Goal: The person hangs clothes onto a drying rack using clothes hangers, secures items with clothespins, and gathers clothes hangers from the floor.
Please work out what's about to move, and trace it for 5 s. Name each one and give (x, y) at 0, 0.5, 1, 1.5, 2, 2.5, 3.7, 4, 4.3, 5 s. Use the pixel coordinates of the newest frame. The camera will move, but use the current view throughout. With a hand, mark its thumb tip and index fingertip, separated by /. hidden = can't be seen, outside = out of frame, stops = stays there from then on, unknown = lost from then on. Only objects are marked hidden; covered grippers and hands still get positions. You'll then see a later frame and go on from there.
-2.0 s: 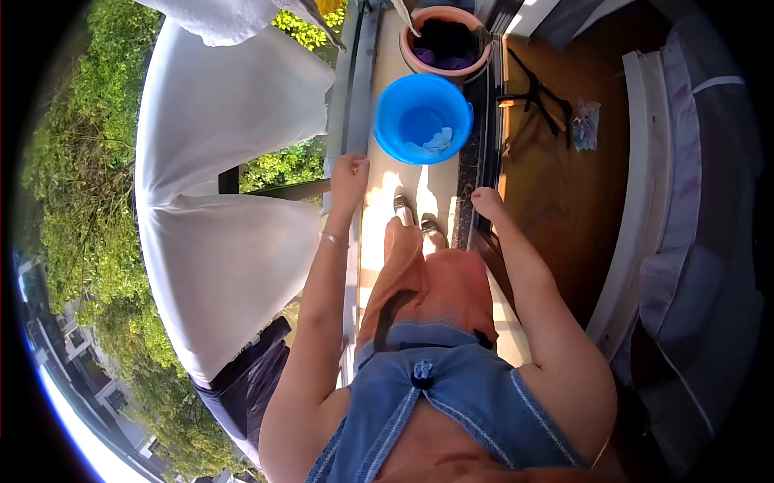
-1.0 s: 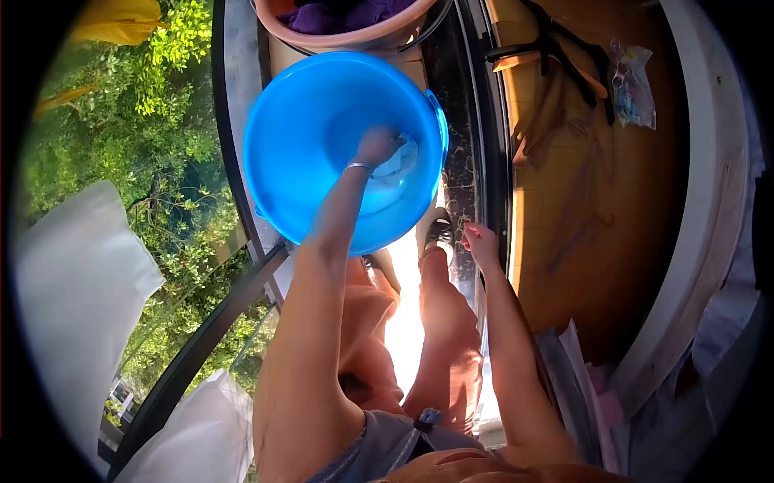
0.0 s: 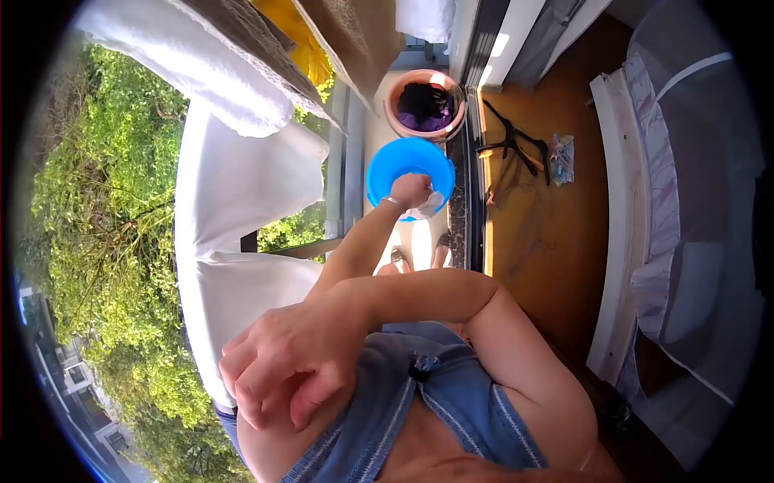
white cloth garment: (423, 205) (384, 179) (350, 181) (362, 198) (412, 221) (371, 158) (431, 67) (451, 72) (414, 38) (485, 140)
left hand: (428, 186)/(426, 186) (394, 132)/(406, 132) (339, 141)/(364, 96) (260, 174)/(268, 148) (329, 232)/(350, 199) (296, 153)/(362, 110) (367, 211)/(378, 166) (275, 139)/(279, 126) (169, 62)/(167, 61) (384, 223)/(388, 221)
right hand: (302, 429)/(278, 411) (463, 204)/(468, 212) (458, 250)/(459, 240) (452, 132)/(448, 127) (475, 98)/(457, 103) (450, 8)/outside unknown

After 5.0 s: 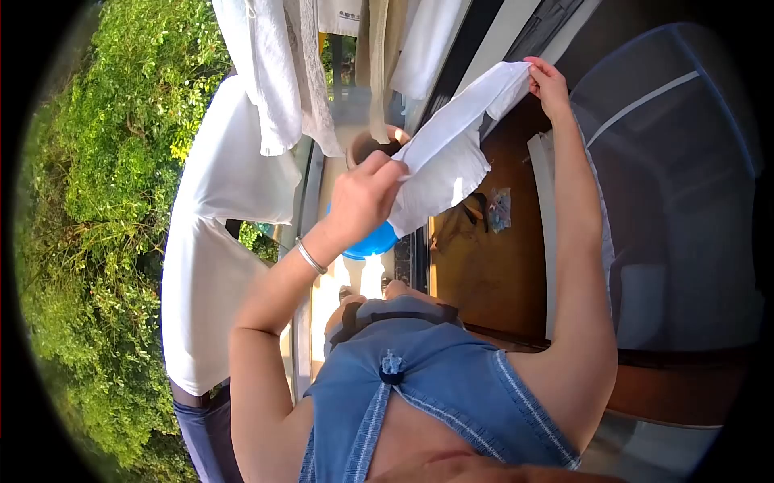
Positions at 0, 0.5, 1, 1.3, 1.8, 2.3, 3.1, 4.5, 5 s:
white cloth garment: (450, 151) (534, 129) (520, 120) (448, 73) (359, 77) outside outside outside outside
left hand: (394, 178)/(402, 171) (599, 283)/(607, 268) (524, 270)/(550, 265) (281, 123)/(278, 97) outside unknown
right hand: (527, 66)/(520, 62) outside outside outside outside outside outside unknown

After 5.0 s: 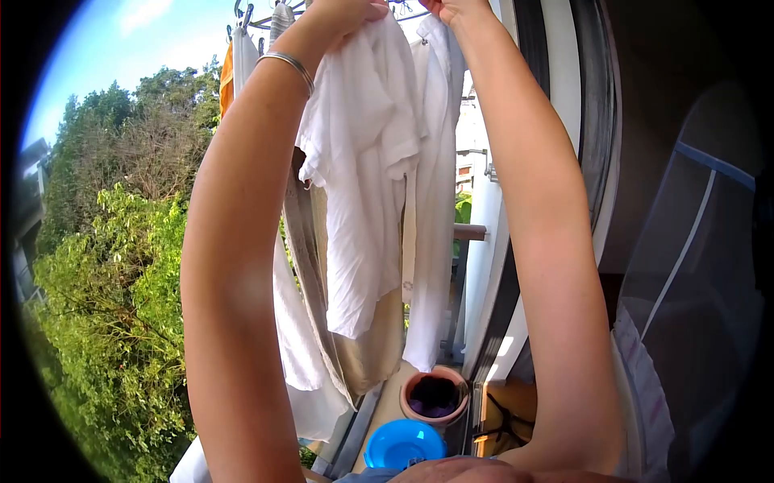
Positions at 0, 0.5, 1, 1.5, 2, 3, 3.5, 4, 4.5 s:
white cloth garment: (363, 151) (380, 144) (397, 239) (379, 307) hidden hidden hidden hidden hidden
blue plastic bucket: (404, 446) (404, 446) (404, 446) (404, 446) (404, 446) (417, 452) outside outside (562, 480)
left hand: (383, 11)/(382, 11) outside (364, 255)/(337, 200) (266, 229)/(277, 213) unknown
right hand: outside outside (493, 152)/(481, 136) (539, 267)/(531, 258) unknown

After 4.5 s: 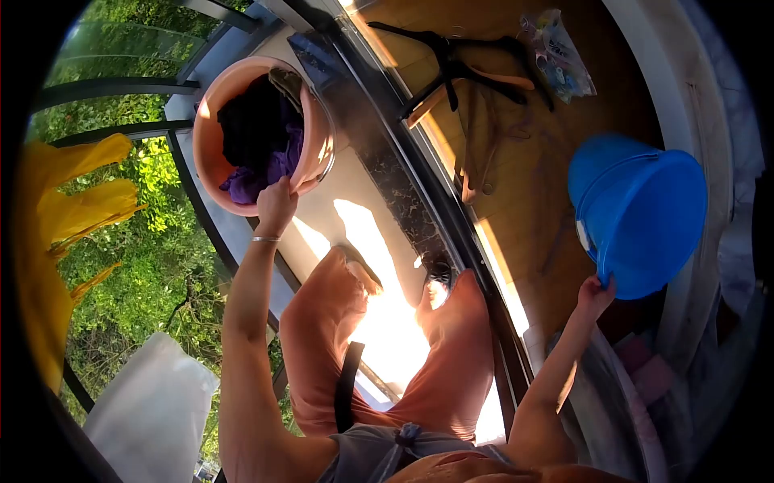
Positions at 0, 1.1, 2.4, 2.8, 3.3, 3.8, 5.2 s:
blue plastic bucket: (637, 217) outside (461, 42) stops
pink plastic bucket: (262, 136) (271, 212) (316, 198) stops
black T-shirt: (252, 124) (252, 124) (188, 244) (259, 246) (164, 274) hidden (255, 258)
left hand: (291, 190)/(288, 189) (277, 262)/(266, 259) (105, 316)/(101, 305) (232, 245)/(234, 233) (95, 338)/(87, 317) unknown
right hand: (612, 276)/(610, 268) outside (153, 255)/(148, 247) (255, 355)/(244, 357) (134, 239)/(111, 212) unknown

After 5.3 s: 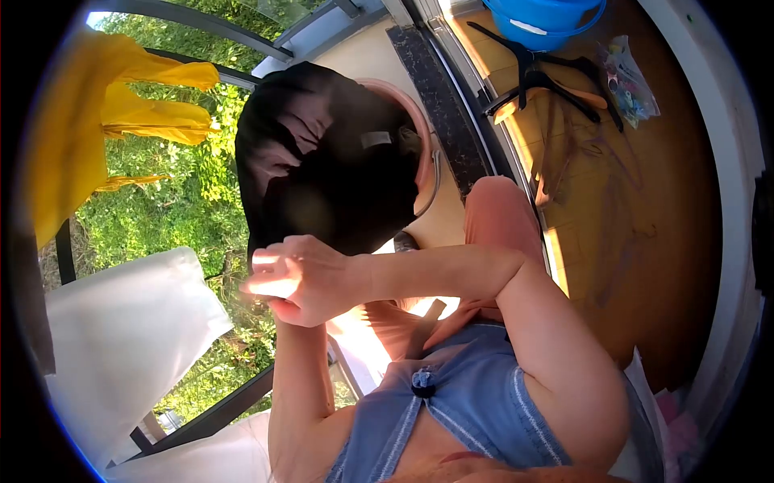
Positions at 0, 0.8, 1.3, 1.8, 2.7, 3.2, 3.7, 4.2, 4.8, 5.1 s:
black T-shirt: (327, 163) (334, 194) (322, 197) (330, 196) (349, 185) (360, 173) (312, 177) (297, 177) (276, 167) (274, 150)
black plastic hanger: (522, 58) (522, 58) (522, 58) (522, 58) (518, 54) (595, 183) (626, 199) (626, 179) (395, 42) hidden
left hand: (250, 183)/(228, 120) (231, 74)/(281, 41) (330, 127)/(328, 102) (327, 124)/(327, 95) (339, 137)/(349, 102) (352, 136)/(368, 97) (284, 82)/(284, 45) (272, 75)/(259, 44) (334, 83)/(307, 15) (307, 109)/(294, 88)
right hand: (272, 285)/(244, 268) (385, 160)/(387, 145) (582, 238)/(582, 236) (588, 266)/(601, 262) (528, 108)/(523, 113) (595, 258)/(590, 256) (599, 268)/(596, 264) (599, 196)/(604, 176) (426, 103)/(404, 57) (363, 169)/(339, 137)

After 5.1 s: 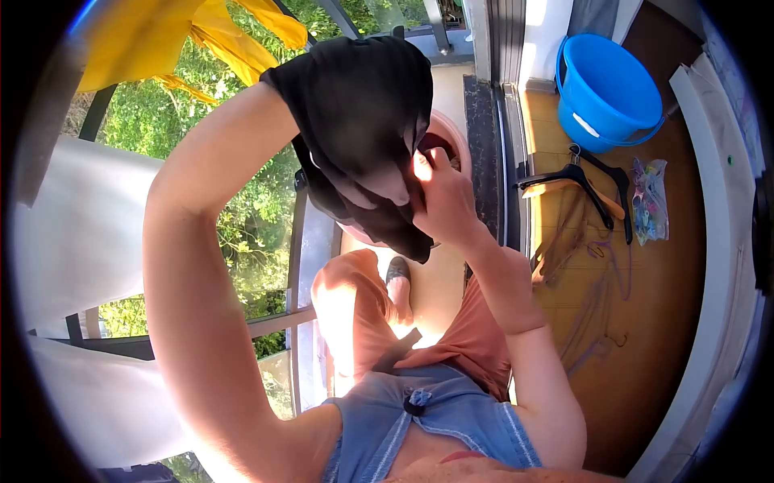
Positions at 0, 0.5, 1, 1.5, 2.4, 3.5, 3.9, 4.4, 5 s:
black T-shirt: (360, 133) (411, 149) (384, 160) (419, 171) (397, 127) (426, 129) (363, 41) outside hidden
black plastic hanger: hidden hidden hidden (415, 114) (374, 54) (345, 95) outside hidden hidden
left hand: (406, 115)/(402, 92) (416, 142)/(418, 134) (358, 132)/(364, 119) (363, 170)/(378, 155) (312, 133)/(308, 128) (251, 106)/(244, 93) (195, 13)/(195, 26) unknown
right hand: (418, 185)/(413, 150) (389, 176)/(402, 144) (456, 177)/(448, 156) (474, 149)/(467, 141) (501, 91)/(494, 68) (558, 63)/(549, 60) (555, 7)/outside unknown

